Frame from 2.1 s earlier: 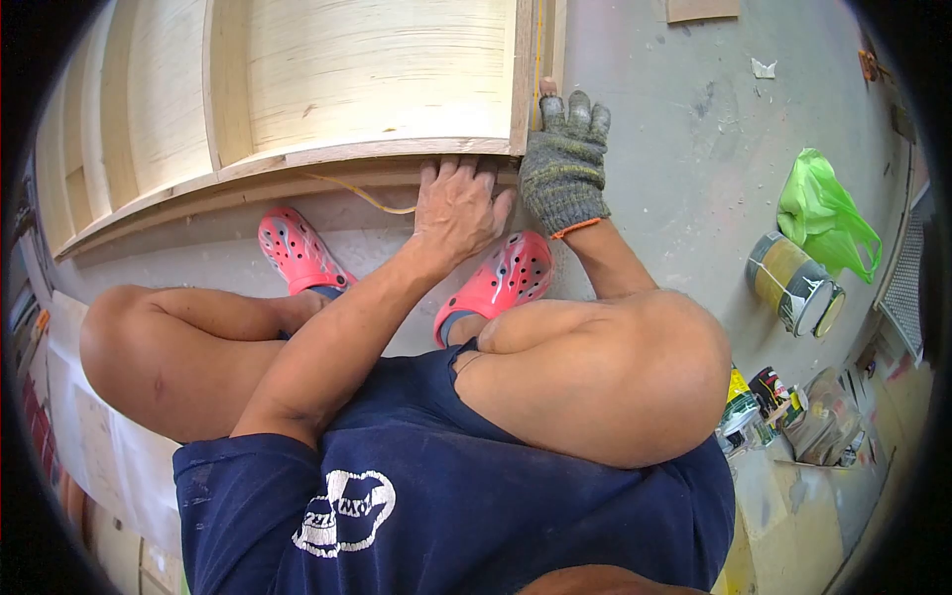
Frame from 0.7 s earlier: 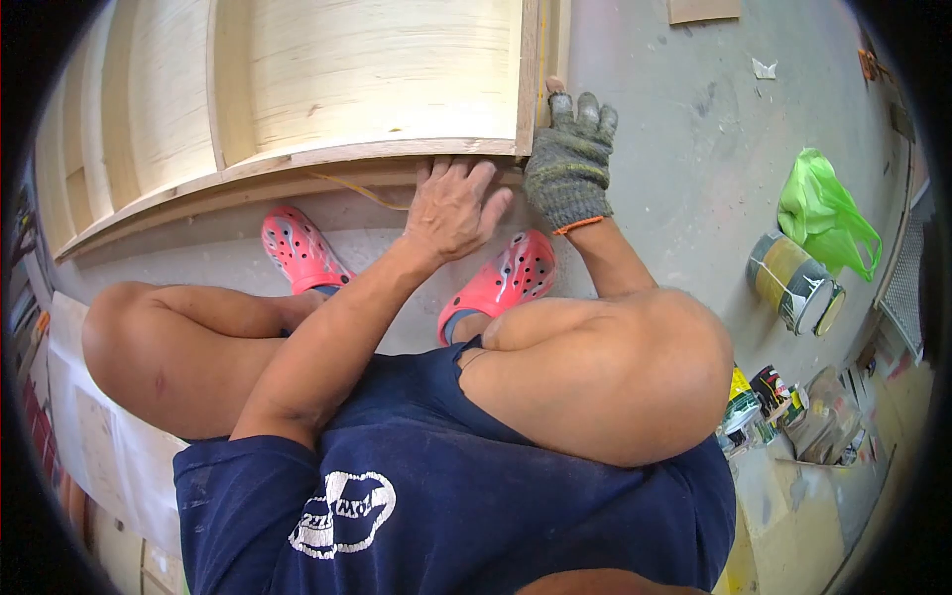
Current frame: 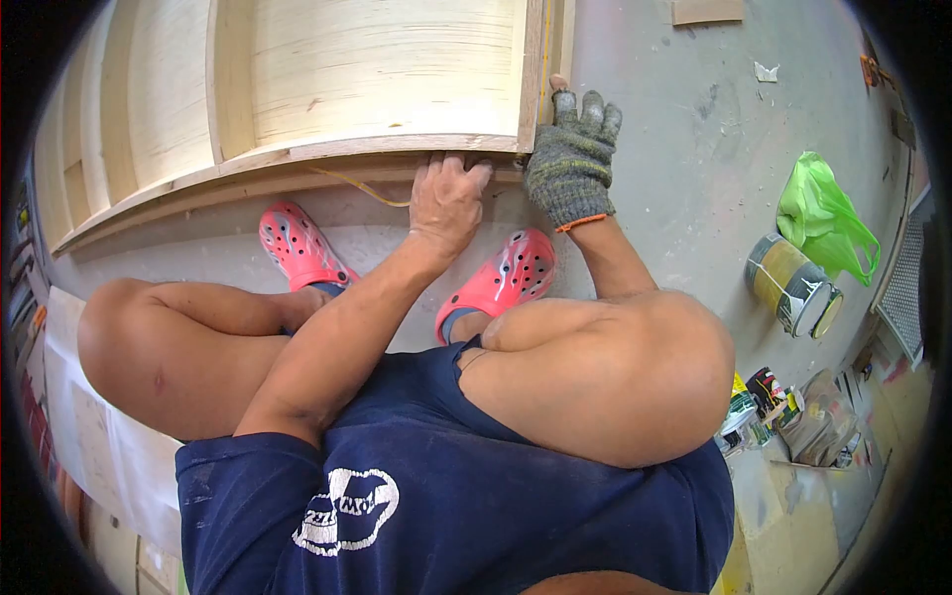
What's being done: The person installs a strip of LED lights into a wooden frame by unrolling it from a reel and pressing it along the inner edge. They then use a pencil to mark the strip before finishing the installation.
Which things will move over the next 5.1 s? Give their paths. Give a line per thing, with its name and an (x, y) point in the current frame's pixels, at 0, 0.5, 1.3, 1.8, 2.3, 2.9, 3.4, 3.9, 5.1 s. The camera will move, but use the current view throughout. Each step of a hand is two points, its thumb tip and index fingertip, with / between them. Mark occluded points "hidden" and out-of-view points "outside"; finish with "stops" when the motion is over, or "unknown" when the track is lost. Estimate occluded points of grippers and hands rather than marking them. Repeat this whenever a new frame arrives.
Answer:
yellow LED light strip: (396, 204) (395, 208) (400, 208) (399, 207) (400, 208) (397, 209) (393, 210) (390, 210) (452, 162)
left hand: (471, 187)/(480, 176) (473, 189)/(473, 184) (499, 191)/(476, 184) (501, 194)/(474, 185) (499, 193)/(476, 178) (501, 193)/(474, 173) (494, 196)/(479, 165) (476, 195)/(479, 160) (399, 195)/(430, 170)
right hand: (535, 145)/(545, 132) (536, 150)/(547, 130) (538, 144)/(547, 125) (541, 145)/(543, 120) (538, 152)/(550, 141) (533, 152)/(544, 132) (594, 161)/(598, 143) (536, 165)/(544, 148) (484, 193)/(520, 168)

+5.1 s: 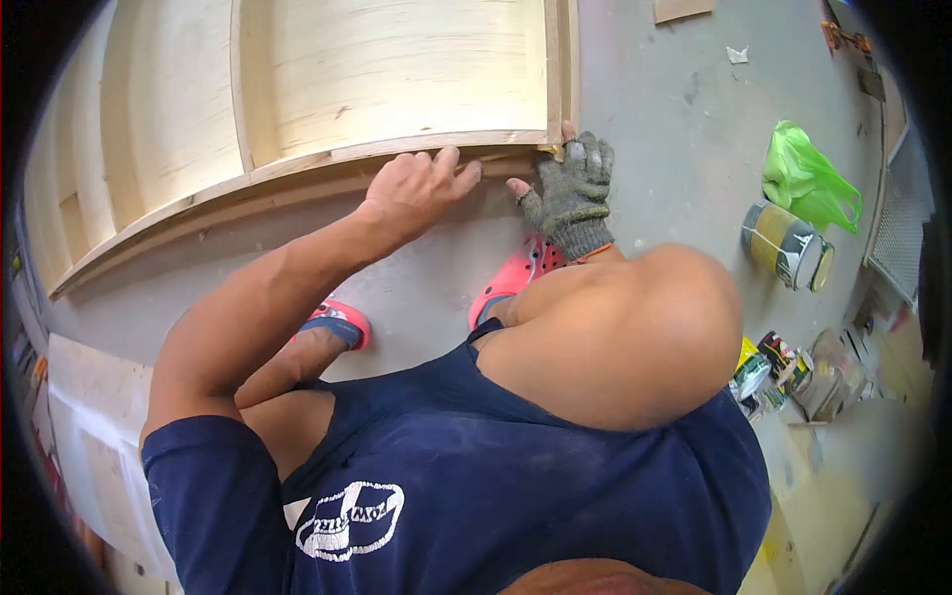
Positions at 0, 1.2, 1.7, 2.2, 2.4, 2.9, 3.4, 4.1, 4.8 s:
yellow LED light strip: (485, 158) (368, 188) (354, 181) (354, 182) (355, 182) (354, 183) (342, 178) (350, 191) (288, 186)
left hand: (440, 190)/(467, 166) (443, 187)/(439, 181) (425, 178)/(421, 179) (428, 178)/(424, 180) (427, 178)/(423, 180) (426, 179)/(422, 181) (405, 185)/(412, 175) (316, 206)/(311, 199) (267, 194)/(248, 206)
right hand: (515, 184)/(545, 160) (522, 180)/(548, 150) (513, 178)/(545, 150) (474, 182)/(503, 160) (448, 178)/(474, 161) (473, 185)/(506, 164) (497, 185)/(516, 165) (493, 177)/(508, 162) (352, 271)/(332, 236)

